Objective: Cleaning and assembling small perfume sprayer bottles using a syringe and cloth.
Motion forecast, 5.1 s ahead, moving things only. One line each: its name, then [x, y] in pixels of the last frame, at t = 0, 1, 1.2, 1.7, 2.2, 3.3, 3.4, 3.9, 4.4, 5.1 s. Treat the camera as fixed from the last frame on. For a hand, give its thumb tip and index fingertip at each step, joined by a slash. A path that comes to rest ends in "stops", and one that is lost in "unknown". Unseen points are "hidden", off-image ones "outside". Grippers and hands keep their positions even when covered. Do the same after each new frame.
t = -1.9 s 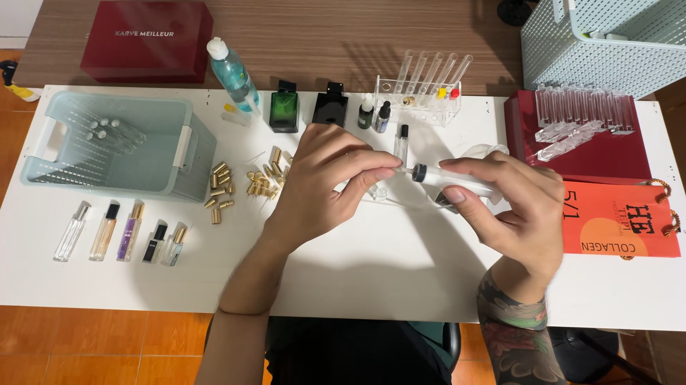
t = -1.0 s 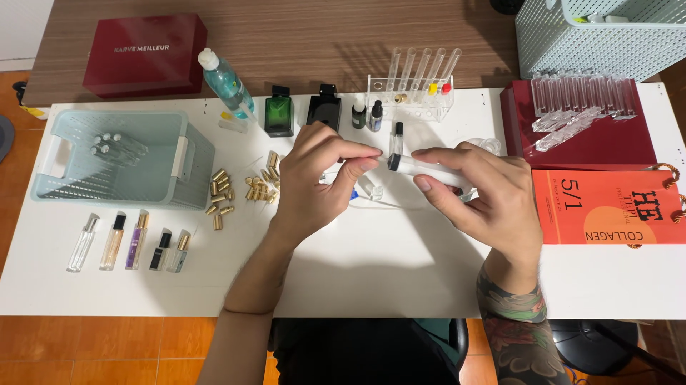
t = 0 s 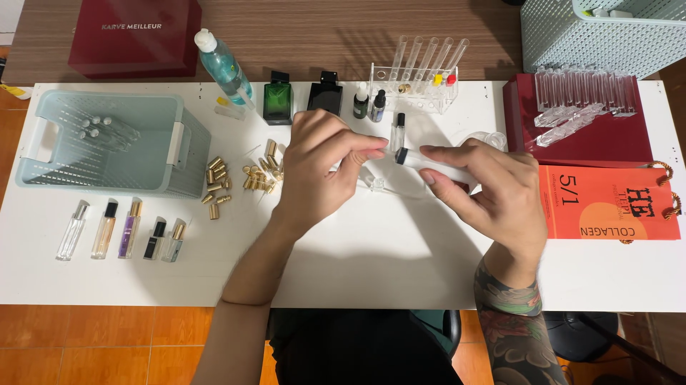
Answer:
clear plastic syringe: [439, 167] [457, 180] [477, 177] [547, 183] [545, 179] [442, 181] [429, 184] [416, 188] [389, 200] [383, 199]
clear tube with blue clamp: [402, 195] [408, 200] [404, 197] [420, 148] [416, 149] [337, 134] [331, 133] [341, 109] [337, 104] [332, 97]
left hand: [377, 147]/[380, 143] [400, 169]/[404, 152] [399, 169]/[405, 141] [391, 167]/[395, 172] [393, 175]/[398, 167] [414, 199]/[440, 161] [405, 178]/[441, 169] [383, 179]/[432, 176] [361, 164]/[392, 189] [341, 144]/[375, 170]
right hand: [426, 171]/[438, 157] [442, 185]/[455, 163] [457, 186]/[477, 164] [538, 175]/[552, 163] [537, 175]/[550, 161] [452, 183]/[476, 160] [430, 197]/[463, 161] [429, 217]/[423, 214] [399, 230]/[401, 232] [396, 243]/[401, 246]

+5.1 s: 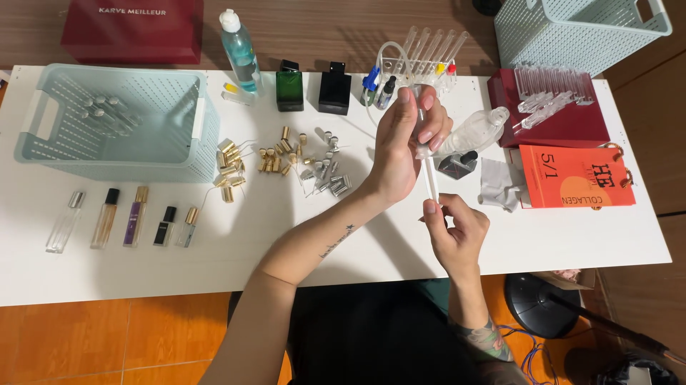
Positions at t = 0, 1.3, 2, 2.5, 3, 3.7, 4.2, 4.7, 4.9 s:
clear plastic syringe: [423, 150] [620, 116] [553, 82] [529, 100] [522, 106] [526, 114] [530, 118] [425, 155] [423, 152]
clear tube with blue clamp: [378, 59] [531, 112] [446, 184] [438, 181] [436, 182] [422, 189] [417, 159] [392, 118] [397, 119]
left hand: [400, 90]/[428, 113] [499, 178]/[517, 147] [460, 126]/[456, 120] [454, 125]/[449, 122] [457, 127]/[451, 125] [463, 135]/[462, 150] [399, 88]/[410, 101] [304, 56]/[328, 57] [308, 59]/[333, 63]
right hand: [429, 198]/[431, 202] outside/[674, 132] [583, 81]/[552, 96] [621, 85]/[545, 120] [604, 79]/[547, 114] [608, 81]/[552, 123] [511, 143]/[498, 102] [412, 178]/[400, 148] [410, 174]/[396, 146]

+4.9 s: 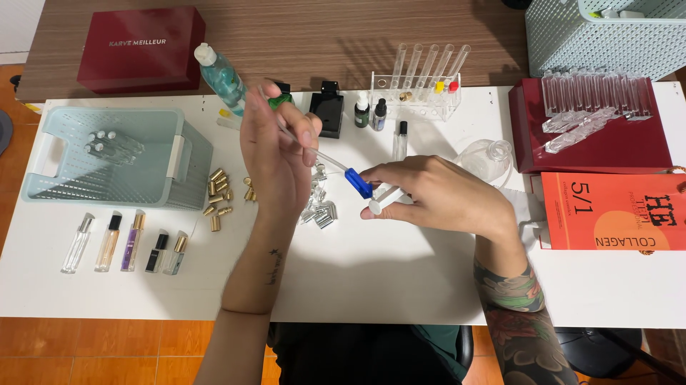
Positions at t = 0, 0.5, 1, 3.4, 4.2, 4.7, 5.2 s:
clear plastic syringe: [392, 194] [402, 192] [406, 187] hidden hidden [613, 127] [583, 113]
clear tube with blue clamp: [343, 168] [361, 156] [355, 152] [419, 257] stops
small clear glass bottle: hidden hidden [375, 196] [376, 192] [426, 186] [419, 188] [420, 190]
left hand: [246, 100]/[281, 99] [332, 139]/[338, 95] [352, 146]/[353, 137] [380, 205]/[376, 185] [430, 202]/[429, 175] [419, 203]/[419, 179] [415, 204]/[415, 182]
right hand: [373, 219]/[364, 183] [377, 205]/[376, 186] [384, 194]/[374, 176] unknown

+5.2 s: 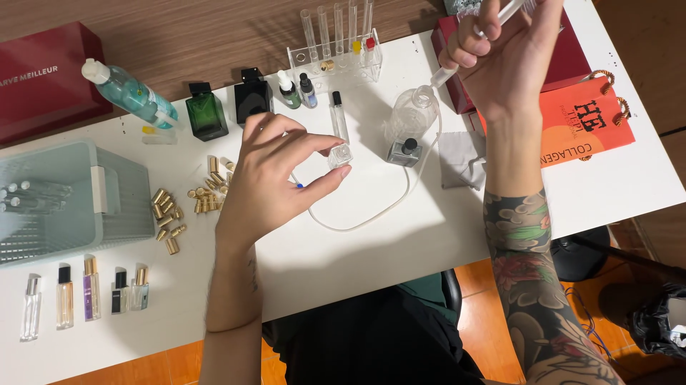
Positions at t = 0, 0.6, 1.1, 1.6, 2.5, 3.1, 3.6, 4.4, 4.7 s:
clear plastic syringe: [482, 36] [474, 38] [473, 47] [512, 91] [433, 91] [419, 103] [410, 109] [393, 111] [393, 99]
small clear glass bottle: [340, 156] [338, 157] [328, 161] [315, 171] [334, 158] [342, 158] [341, 157] stops
left hand: [344, 171]/[337, 149] [343, 173]/[333, 152] [343, 175]/[334, 151] [346, 178]/[337, 155] [355, 170]/[350, 144] [361, 177]/[354, 146] [360, 177]/[353, 146] [357, 177]/[349, 148] [353, 171]/[347, 147]
right hand: outside/[501, 57] outside/[493, 55] outside/[504, 53] [613, 48]/[556, 93] [508, 33]/[467, 95] [472, 43]/[453, 99] [457, 50]/[455, 101] [424, 72]/[416, 70] [448, 59]/[417, 51]

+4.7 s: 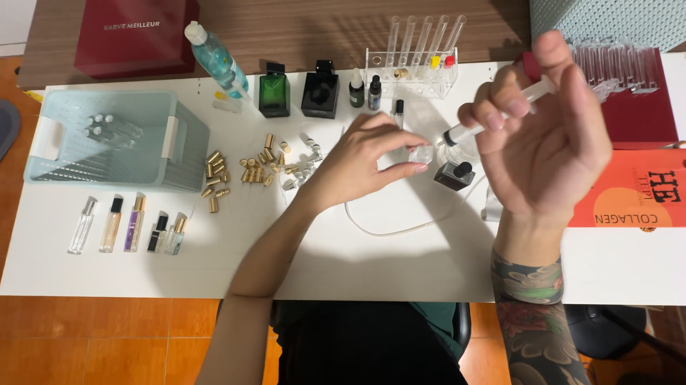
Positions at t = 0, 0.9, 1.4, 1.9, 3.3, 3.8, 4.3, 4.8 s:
clear plastic syringe: [495, 112] [598, 85] [585, 92] [551, 102] [451, 153] [443, 157] [450, 152] [447, 151]
clear tube with blue clamp: [407, 229] [407, 229] [406, 224] [421, 257] [348, 226] [359, 220] [349, 212] [346, 211]
small clear glass bottle: [420, 154] [385, 192] stops
left hand: [421, 172]/[421, 147] [365, 147]/[355, 128] [339, 143]/[340, 128] [396, 134]/[392, 124] [383, 159]/[379, 146] [383, 156]/[379, 144] [376, 148]/[374, 138] [377, 145]/[374, 134]
right hand: [571, 86]/[542, 69] [593, 93]/[599, 62] [600, 91]/[623, 59] [595, 96]/[609, 72] [444, 162]/[445, 134] [429, 173]/[435, 139] [432, 162]/[441, 135] [432, 160]/[438, 134]

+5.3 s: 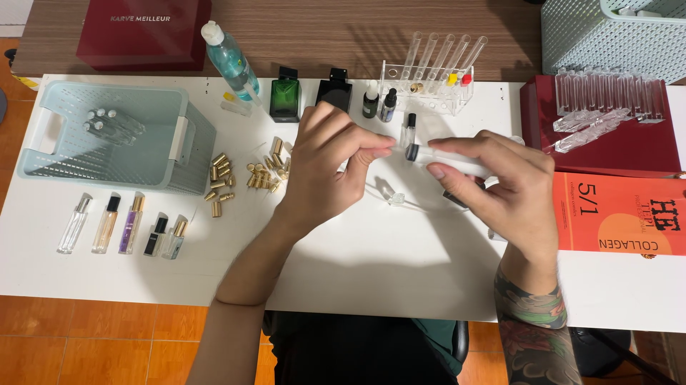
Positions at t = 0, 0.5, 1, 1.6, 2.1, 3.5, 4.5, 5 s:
clear plastic syringe: [450, 161] [440, 167] [538, 139] [575, 133] [525, 134] [392, 161] [459, 178] outside
clear tube with blue clamp: [384, 196] [390, 200] [423, 115] [425, 124] [409, 101] [337, 76] [387, 77] [522, 101]
left hand: [382, 145]/[388, 142] [365, 144]/[379, 150] [397, 147]/[394, 149] [402, 156]/[416, 153] [408, 173]/[413, 140] [361, 109]/[393, 133] [428, 143]/[463, 147] [449, 225]/[469, 197]
right hand: [432, 168]/[441, 145] [423, 174]/[433, 156] [515, 141]/[527, 125] [561, 132]/[569, 119] [522, 128]/[538, 107] [398, 207]/[406, 209] [417, 230]/[488, 197] outside

